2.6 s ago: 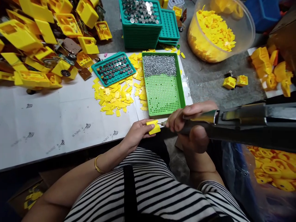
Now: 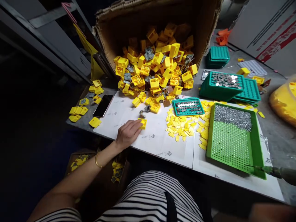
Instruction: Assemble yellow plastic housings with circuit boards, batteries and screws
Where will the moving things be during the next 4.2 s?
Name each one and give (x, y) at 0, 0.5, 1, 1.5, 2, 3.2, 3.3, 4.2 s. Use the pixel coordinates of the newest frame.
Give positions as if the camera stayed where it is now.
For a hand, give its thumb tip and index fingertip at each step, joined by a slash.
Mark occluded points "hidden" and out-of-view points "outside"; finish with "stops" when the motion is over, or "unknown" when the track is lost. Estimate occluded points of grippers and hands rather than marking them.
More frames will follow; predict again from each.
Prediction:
yellow plastic housing: (143, 124) (139, 137) (146, 138) (147, 144) (146, 145) (153, 146) (154, 146) (155, 145)
small circuit board with wired speaker: (142, 115) (139, 123) (147, 127) (151, 134) (152, 135) (158, 141) stops
left hand: (139, 128)/(143, 124) (139, 143)/(136, 129) (146, 144)/(143, 134) (146, 147)/(147, 139) (146, 144)/(148, 140) (155, 152)/(156, 137) (155, 152)/(156, 138) (158, 149)/(156, 139)

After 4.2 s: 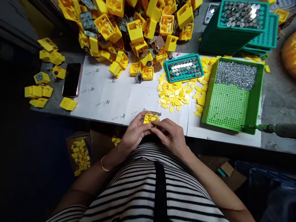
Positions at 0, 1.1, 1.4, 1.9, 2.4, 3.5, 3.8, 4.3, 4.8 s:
yellow plastic housing: (150, 119) (150, 126) (150, 126) (152, 135) (153, 129) (154, 129) (157, 132) stops
small circuit board with wired speaker: (156, 114) (164, 118) (164, 118) (165, 121) (163, 118) hidden hidden (164, 138) (159, 136)
left hand: (153, 122)/(150, 112) (158, 129)/(153, 116) (155, 124)/(154, 118) (159, 130)/(159, 131) (157, 125)/(157, 123) (155, 136)/(157, 120) (157, 137)/(159, 122) (156, 142)/(159, 123) (156, 140)/(159, 126)
right hand: (155, 127)/(153, 121) (160, 119)/(166, 118) (162, 118)/(164, 119) (169, 120)/(167, 113) (167, 122)/(161, 120) (163, 140)/(157, 139) (164, 141)/(158, 138) (167, 139)/(162, 136) (164, 141)/(161, 134)

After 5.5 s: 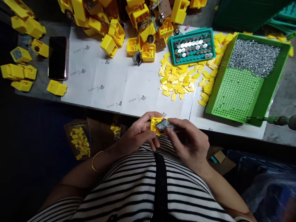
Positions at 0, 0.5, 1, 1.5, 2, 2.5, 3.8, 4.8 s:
electric screwdriver: (289, 122) (289, 122) (289, 122) (289, 122) (289, 122) (289, 122) (289, 122) outside
yellow plastic housing: (158, 126) (159, 124) (159, 124) (159, 125) (157, 122) (158, 124) (158, 126) (187, 116)
small circuit board with wired speaker: (164, 125) (160, 130) (162, 128) (160, 126) (160, 123) (158, 126) (157, 127) (187, 116)
left hand: (159, 131)/(162, 117) (160, 131)/(162, 117) (161, 131)/(162, 116) (162, 132)/(163, 116) (162, 129)/(161, 116) (157, 132)/(161, 115) (158, 125)/(164, 117) (191, 108)/(191, 112)
right hand: (166, 130)/(167, 121) (166, 132)/(162, 126) (166, 129)/(164, 123) (166, 128)/(161, 120) (164, 127)/(162, 119) (164, 129)/(159, 121) (164, 126)/(160, 121) outside

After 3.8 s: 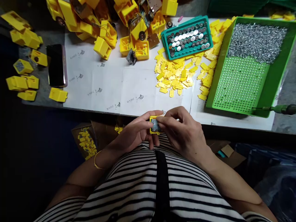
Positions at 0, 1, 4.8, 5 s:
electric screwdriver: (290, 109) outside hidden outside
yellow plastic housing: (156, 125) (186, 112) (174, 112) (172, 110)
small circuit board with wired speaker: (155, 125) (186, 112) hidden hidden
left hand: (156, 123)/(163, 114) (189, 103)/(190, 107) (176, 111)/(178, 99) (174, 112)/(175, 99)
right hand: (162, 124)/(157, 119) outside (270, 74)/(244, 72) (197, 49)/(186, 49)

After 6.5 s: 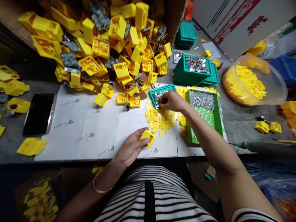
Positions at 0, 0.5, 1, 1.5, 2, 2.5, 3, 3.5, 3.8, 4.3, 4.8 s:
yellow plastic housing: (148, 138) (148, 132) (153, 138) (149, 132) (147, 130) (146, 130) (147, 135) (148, 139) (144, 137) (147, 135) (131, 129)
left hand: (151, 139)/(148, 129) (151, 130)/(148, 124) (155, 137)/(152, 128) (149, 131)/(147, 124) (146, 129)/(145, 122) (148, 129)/(147, 123) (150, 134)/(148, 128) (148, 137)/(149, 131) (146, 135)/(144, 128) (144, 138)/(148, 128) (134, 131)/(131, 123)
right hand: (163, 106)/(161, 106) (154, 132)/(153, 131) (159, 137)/(158, 138) (166, 102)/(162, 104) (164, 108)/(160, 106) (153, 129)/(150, 127) (153, 134)/(152, 135) (152, 134)/(151, 128) (152, 140)/(148, 134) (160, 134)/(158, 133) (156, 136)/(154, 134)

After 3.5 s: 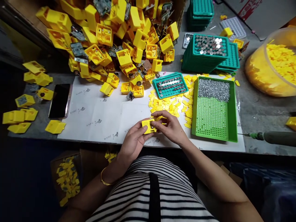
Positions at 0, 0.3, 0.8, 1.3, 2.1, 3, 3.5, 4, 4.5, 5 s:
yellow plastic housing: (149, 126) (145, 124) (149, 123) (133, 116) (143, 129) (137, 128) (139, 129) (141, 132) (147, 137) (140, 136)
silver button battery: hidden hidden hidden (154, 126) hidden hidden hidden hidden (150, 138) (143, 135)
silver button battery: hidden hidden hidden hidden (147, 128) (140, 125) (142, 125) (144, 128) (144, 130) (143, 132)
left hand: (148, 124)/(150, 118) (147, 122)/(146, 116) (147, 126)/(150, 116) (136, 118)/(134, 111) (146, 130)/(144, 122) (137, 128)/(137, 121) (139, 128)/(139, 122) (141, 132)/(141, 125) (148, 137)/(149, 130) (140, 135)/(141, 129)
right hand: (152, 121)/(152, 115) (152, 127)/(149, 122) (161, 122)/(159, 121) (159, 125)/(157, 122) (148, 129)/(146, 128) (154, 127)/(152, 127) (158, 134)/(155, 133) (164, 148)/(160, 146) (153, 137)/(149, 134) (150, 124)/(147, 123)

